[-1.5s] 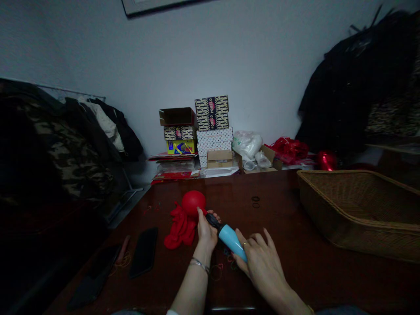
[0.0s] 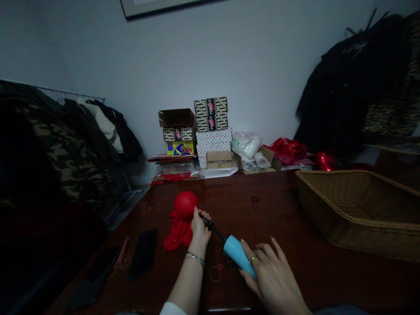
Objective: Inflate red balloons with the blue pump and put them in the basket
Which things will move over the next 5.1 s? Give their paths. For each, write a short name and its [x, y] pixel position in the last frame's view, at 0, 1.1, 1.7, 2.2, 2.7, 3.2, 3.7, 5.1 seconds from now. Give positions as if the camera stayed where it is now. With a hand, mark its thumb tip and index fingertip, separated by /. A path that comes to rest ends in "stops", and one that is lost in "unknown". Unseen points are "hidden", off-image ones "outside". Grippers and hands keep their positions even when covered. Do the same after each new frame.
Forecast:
blue hand pump: [235, 250] [242, 258] [230, 244] [229, 247] [243, 256] [231, 245] [229, 245] [228, 240]
right hand: [244, 267]/[241, 242] [253, 277]/[248, 249] [237, 257]/[235, 234] [239, 264]/[236, 238] [250, 278]/[249, 247] [239, 260]/[236, 235] [236, 260]/[234, 235] [235, 254]/[233, 230]

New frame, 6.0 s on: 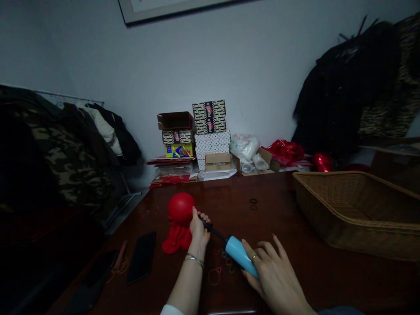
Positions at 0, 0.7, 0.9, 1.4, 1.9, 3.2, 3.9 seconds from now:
blue hand pump: [237, 252] [228, 247] [234, 252] [242, 256] [228, 242] [231, 246] [230, 247]
left hand: [194, 206]/[199, 214] [196, 210]/[200, 216] [195, 209]/[199, 215] [195, 208]/[200, 213] [202, 211]/[206, 218] stops
right hand: [247, 268]/[243, 241] [236, 262]/[233, 236] [245, 270]/[240, 242] [252, 273]/[247, 245] [236, 258]/[233, 233] [239, 260]/[236, 235] [239, 262]/[236, 238]

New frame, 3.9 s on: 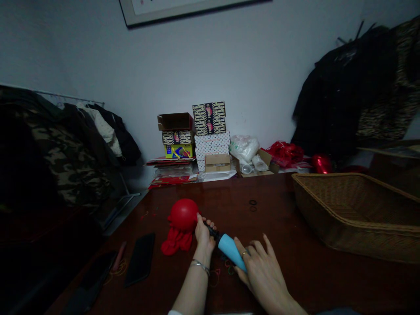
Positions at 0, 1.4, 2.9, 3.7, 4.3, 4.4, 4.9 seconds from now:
blue hand pump: [229, 249] [229, 248] [234, 252] [231, 249] [234, 252] [238, 258] [239, 256]
right hand: [238, 263]/[235, 239] [239, 265]/[235, 239] [244, 269]/[241, 243] [240, 263]/[236, 239] [244, 269]/[240, 243] [249, 275]/[244, 247] [249, 272]/[244, 246]

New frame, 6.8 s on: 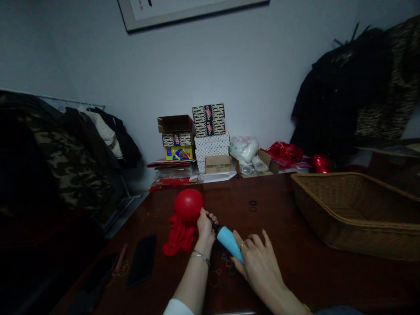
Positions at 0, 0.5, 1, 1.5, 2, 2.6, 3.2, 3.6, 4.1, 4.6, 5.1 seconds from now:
blue hand pump: [228, 242] [247, 261] [233, 246] [233, 248] [250, 263] [229, 242] [249, 263] [244, 256] [228, 242] [246, 260] [234, 246]
left hand: [204, 207]/[207, 214] [195, 202]/[199, 209] [204, 207]/[208, 215] [202, 207]/[206, 215] [199, 205]/[202, 211] [205, 208]/[209, 215] [199, 206]/[203, 212] [199, 205]/[203, 213] [204, 208]/[208, 214] [198, 203]/[201, 209] [202, 206]/[206, 213]
right hand: [237, 256]/[236, 232] [260, 281]/[254, 250] [242, 259]/[239, 235] [243, 264]/[240, 239] [261, 282]/[256, 252] [237, 257]/[236, 233] [260, 285]/[256, 253] [256, 273]/[250, 245] [236, 256]/[234, 232] [258, 282]/[253, 249] [243, 259]/[239, 236]

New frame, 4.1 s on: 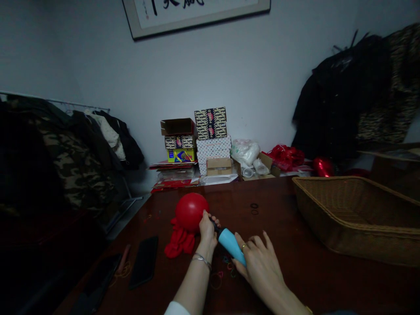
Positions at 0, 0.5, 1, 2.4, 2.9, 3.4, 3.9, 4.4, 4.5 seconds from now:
red balloon: [192, 212] [185, 208] [188, 211] [189, 211] [189, 210] [183, 208] [192, 207] [187, 204] [187, 205]
blue hand pump: [230, 243] [247, 261] [236, 247] [233, 246] [234, 248] [243, 258] [226, 238] [243, 259] [246, 263]
left hand: [206, 209]/[210, 216] [200, 205]/[203, 211] [204, 208]/[208, 215] [206, 212]/[210, 218] [205, 209]/[208, 215] [198, 205]/[202, 212] [205, 207]/[209, 214] [200, 204]/[204, 211] [201, 205]/[204, 211]
right hand: [238, 257]/[236, 234] [259, 283]/[254, 250] [244, 261]/[241, 237] [241, 261]/[238, 236] [243, 265]/[240, 239] [255, 275]/[249, 248] [231, 251]/[231, 229] [254, 278]/[249, 249] [258, 283]/[253, 252]

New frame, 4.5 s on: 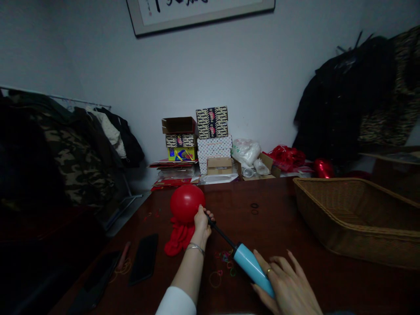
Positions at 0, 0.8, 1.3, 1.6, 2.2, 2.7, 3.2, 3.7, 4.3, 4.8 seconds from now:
blue hand pump: [247, 262] [231, 243] [249, 263] [245, 257] [235, 246] [249, 263] [232, 242] [242, 256] [240, 252] [231, 242]
left hand: [202, 204]/[205, 210] [208, 209]/[211, 215] [205, 205]/[208, 211] [206, 206]/[209, 213] [209, 207]/[212, 214] [205, 205]/[208, 212] [210, 208]/[213, 215] [203, 203]/[206, 211] [204, 203]/[208, 210] [209, 205]/[212, 211]
right hand: [258, 282]/[253, 251] [237, 256]/[236, 233] [260, 284]/[257, 253] [255, 275]/[252, 248] [242, 262]/[241, 237] [259, 284]/[256, 255] [239, 254]/[238, 232] [252, 273]/[249, 246] [249, 268]/[246, 243] [238, 256]/[238, 233]

